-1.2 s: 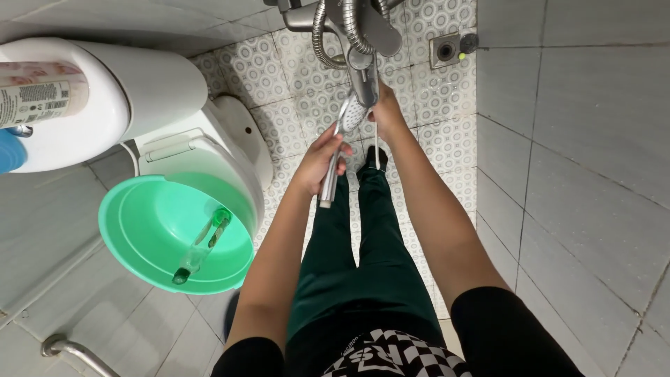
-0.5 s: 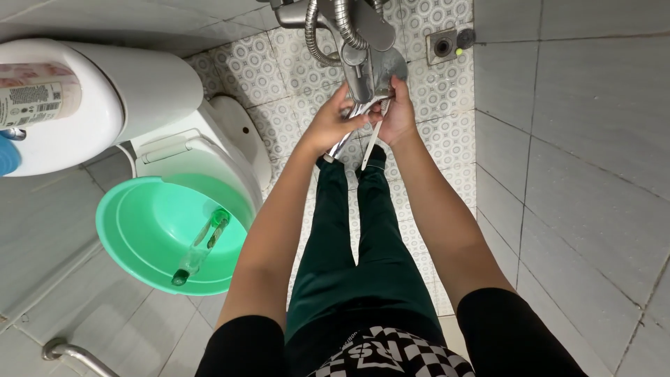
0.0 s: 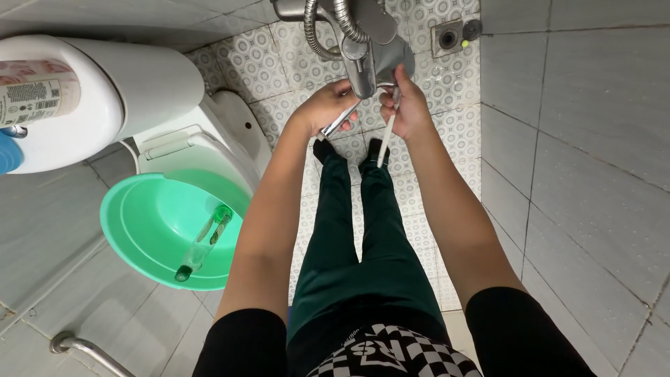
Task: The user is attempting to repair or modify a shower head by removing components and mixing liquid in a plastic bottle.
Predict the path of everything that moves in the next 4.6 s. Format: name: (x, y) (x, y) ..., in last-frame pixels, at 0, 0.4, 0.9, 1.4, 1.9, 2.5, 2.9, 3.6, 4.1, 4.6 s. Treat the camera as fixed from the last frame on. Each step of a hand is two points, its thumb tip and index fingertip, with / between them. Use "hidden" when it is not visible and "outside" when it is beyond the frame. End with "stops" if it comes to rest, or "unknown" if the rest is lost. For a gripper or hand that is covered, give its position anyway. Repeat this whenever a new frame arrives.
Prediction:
chrome shower head: (371, 88) (326, 142) (329, 154) (328, 180) (307, 222) (306, 250) (289, 277) outside (226, 359) (201, 358)
white toothbrush: (388, 129) (362, 122) (390, 59) (406, 110) (422, 159) (376, 216) (358, 245) (277, 300) hidden hidden
metal faucet lever: (377, 22) (377, 22) (377, 22) (355, 14) (351, 21) stops
left hand: (362, 94)/(366, 91) (315, 155)/(330, 155) (330, 166)/(339, 167) (330, 189)/(339, 187) (306, 231)/(316, 220) (306, 262)/(315, 243) (286, 293)/(285, 261) outside/(220, 376) (231, 363)/(223, 351) (193, 349)/(196, 351)
right hand: (406, 63)/(391, 79) (383, 73)/(375, 81) (385, 62)/(387, 55) (386, 51)/(378, 29) (428, 91)/(428, 72) (351, 160)/(345, 150) (313, 203)/(305, 195) (231, 277)/(224, 274) (189, 296)/(157, 291) (189, 276)/(177, 275)

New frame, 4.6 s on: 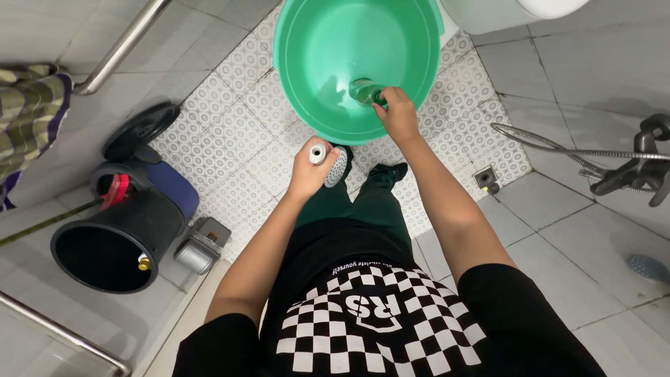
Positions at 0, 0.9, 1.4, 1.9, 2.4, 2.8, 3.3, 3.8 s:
chrome shower head: (329, 162) (408, 187) (413, 214) (456, 247) (484, 267) (476, 257) (473, 256) (464, 248)
white toothbrush: hidden (466, 208) (485, 234) (503, 259) (520, 282) (496, 293) (497, 289) (490, 273)
clear dish soap bottle with green cap: (367, 92) (426, 149) (448, 149) (472, 147) (457, 125) (438, 121) (436, 120) (419, 118)
left hand: (337, 151)/(329, 153) (428, 192)/(428, 155) (431, 189)/(420, 153) (488, 233)/(485, 193) (513, 258)/(509, 226) (504, 248)/(496, 219) (502, 245)/(496, 219) (489, 237)/(483, 212)
right hand: (374, 105)/(383, 96) (440, 196)/(458, 193) (479, 233)/(504, 230) (492, 269)/(513, 272) (527, 256)/(549, 246) (529, 253)/(522, 242) (538, 249)/(523, 238) (525, 231)/(511, 223)

